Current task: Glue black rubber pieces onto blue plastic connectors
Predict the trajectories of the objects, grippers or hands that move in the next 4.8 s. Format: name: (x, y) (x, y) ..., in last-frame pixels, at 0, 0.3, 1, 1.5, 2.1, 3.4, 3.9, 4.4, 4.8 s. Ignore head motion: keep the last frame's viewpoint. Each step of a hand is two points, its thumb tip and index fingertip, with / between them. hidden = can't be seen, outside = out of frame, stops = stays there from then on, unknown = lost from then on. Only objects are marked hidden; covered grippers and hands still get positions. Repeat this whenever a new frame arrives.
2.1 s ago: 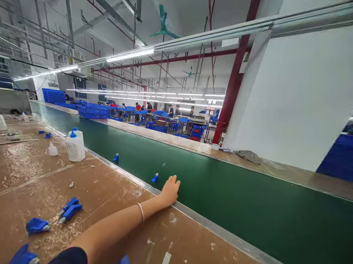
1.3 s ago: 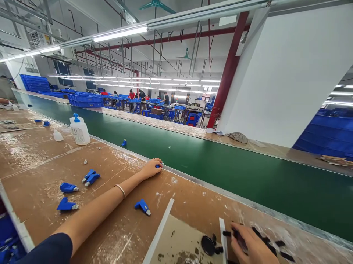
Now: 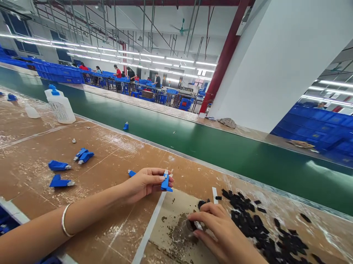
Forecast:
blue plastic connector: (166, 183) (168, 188) (168, 195) (167, 190) (171, 194) (181, 218) (176, 200) (95, 160) (95, 160)
blue plastic connector: (126, 126) (126, 126) (126, 126) (126, 126) (126, 126) (126, 126) (126, 126) (126, 126) (169, 137)
black rubber piece: (191, 224) (193, 222) (195, 215) (192, 225) (190, 223) (187, 218) (179, 199) hidden hidden
left hand: (167, 178)/(171, 175) (168, 187)/(172, 178) (172, 184)/(175, 180) (170, 181)/(173, 174) (172, 201)/(178, 188) (179, 206)/(191, 221) (173, 183)/(179, 199) (139, 140)/(138, 138) (170, 138)/(168, 135)
right hand: (201, 228)/(189, 221) (199, 226)/(191, 218) (199, 220)/(196, 211) (201, 229)/(190, 222) (197, 227)/(189, 218) (193, 231)/(185, 221) (191, 221)/(187, 198) (218, 194)/(214, 196) (214, 192)/(209, 193)

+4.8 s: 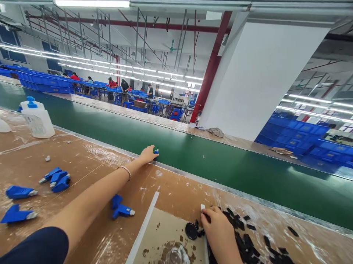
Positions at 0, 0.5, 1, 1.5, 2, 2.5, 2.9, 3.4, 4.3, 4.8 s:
blue plastic connector: (156, 153) (159, 165) (153, 230) (155, 230) (159, 252) (161, 262) (160, 255) (157, 217) (76, 187) (76, 187)
blue plastic connector: (122, 211) (122, 211) (122, 211) (122, 211) (122, 211) (122, 211) (122, 211) (125, 211) (128, 211) (145, 215)
black rubber piece: (207, 218) (203, 215) (182, 258) (176, 262) (181, 251) (173, 255) hidden hidden hidden hidden
left hand: (159, 152)/(157, 148) (160, 165)/(161, 162) (155, 223)/(163, 214) (160, 227)/(162, 219) (163, 254)/(171, 236) outside/(172, 245) (164, 253)/(171, 240) (158, 213)/(161, 205) (128, 215)/(130, 212) (149, 221)/(153, 216)
right hand: (204, 213)/(199, 214) (209, 217)/(204, 201) (191, 263)/(178, 228) (189, 263)/(170, 232) (185, 259)/(184, 219) (178, 262)/(173, 237) outside/(164, 246) (186, 238)/(184, 210) (202, 233)/(195, 232) (205, 245)/(201, 222)

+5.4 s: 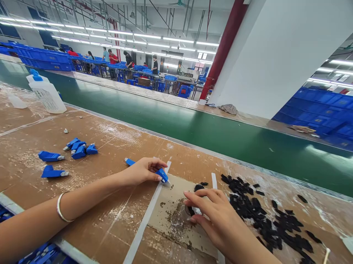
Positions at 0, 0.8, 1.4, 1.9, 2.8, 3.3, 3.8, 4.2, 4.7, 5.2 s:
blue plastic connector: (163, 175) (172, 202) (174, 215) (174, 212) (176, 204) (144, 178) (97, 160) stops
blue plastic connector: (130, 162) (130, 162) (130, 162) (130, 162) (130, 162) (130, 162) (130, 162) (132, 164) (162, 180) (162, 176)
black rubber piece: (190, 210) (193, 204) (185, 213) (183, 211) (176, 201) hidden hidden hidden hidden hidden
black rubber piece: hidden hidden hidden hidden hidden hidden hidden (211, 182) (212, 185) (215, 191)
left hand: (163, 179)/(167, 168) (172, 202)/(179, 183) (178, 218)/(185, 190) (177, 214)/(183, 190) (175, 200)/(174, 188) (154, 178)/(156, 182) (124, 155)/(125, 154) (135, 171)/(136, 166) (169, 173)/(167, 174) (166, 167)/(168, 173)
right hand: (198, 210)/(184, 195) (194, 209)/(193, 182) (185, 220)/(185, 192) (183, 219)/(179, 204) (186, 214)/(181, 187) (203, 183)/(196, 183) (206, 181)/(203, 187) (214, 178)/(210, 179) (213, 184)/(212, 187) (226, 193)/(214, 178)

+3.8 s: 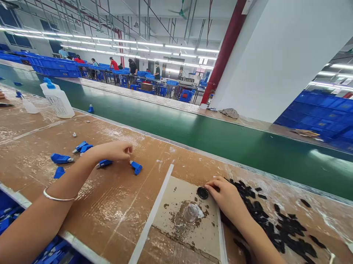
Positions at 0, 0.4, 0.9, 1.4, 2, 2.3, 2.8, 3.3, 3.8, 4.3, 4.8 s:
blue plastic connector: (136, 167) (139, 165) (168, 180) (168, 176) (164, 175) (160, 179) (171, 184) (178, 200) (180, 197) stops
black rubber piece: hidden (213, 185) (215, 187) (217, 191) (192, 210) (191, 211) (196, 203) (188, 202) (184, 197) stops
left hand: (130, 157)/(130, 157) (140, 172)/(141, 168) (173, 174)/(171, 176) (170, 169)/(172, 175) (169, 182)/(168, 173) (163, 186)/(163, 180) (176, 181)/(175, 188) (181, 200)/(180, 199) (183, 192)/(188, 199) stops
right hand: (208, 184)/(205, 189) (216, 180)/(213, 182) (215, 187)/(214, 189) (227, 193)/(216, 179) (198, 214)/(193, 206) (197, 213)/(192, 208) (200, 207)/(204, 198) (193, 209)/(198, 202) (190, 207)/(186, 207) (188, 205)/(184, 200) (188, 206)/(184, 198)

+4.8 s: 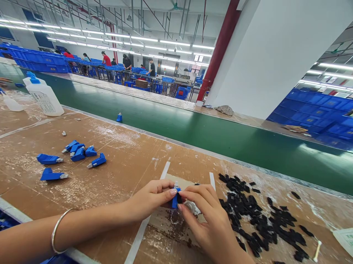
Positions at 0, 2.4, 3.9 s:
white glue bottle with blue nozzle: (344, 241) (249, 197) (260, 202)
left hand: (180, 192)/(184, 198) (84, 184)/(80, 167) (39, 194)/(54, 182)
right hand: (185, 204)/(180, 197) (251, 193)/(250, 178) (254, 201)/(244, 186)

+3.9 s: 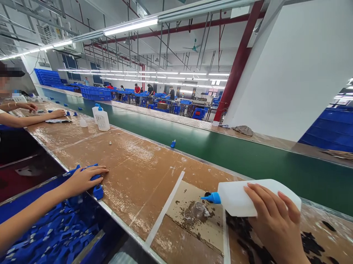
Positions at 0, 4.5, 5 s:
blue plastic connector: (173, 144) hidden (186, 166)
white glue bottle with blue nozzle: (255, 198) outside outside
right hand: (256, 203)/(245, 188) outside/(286, 261) outside

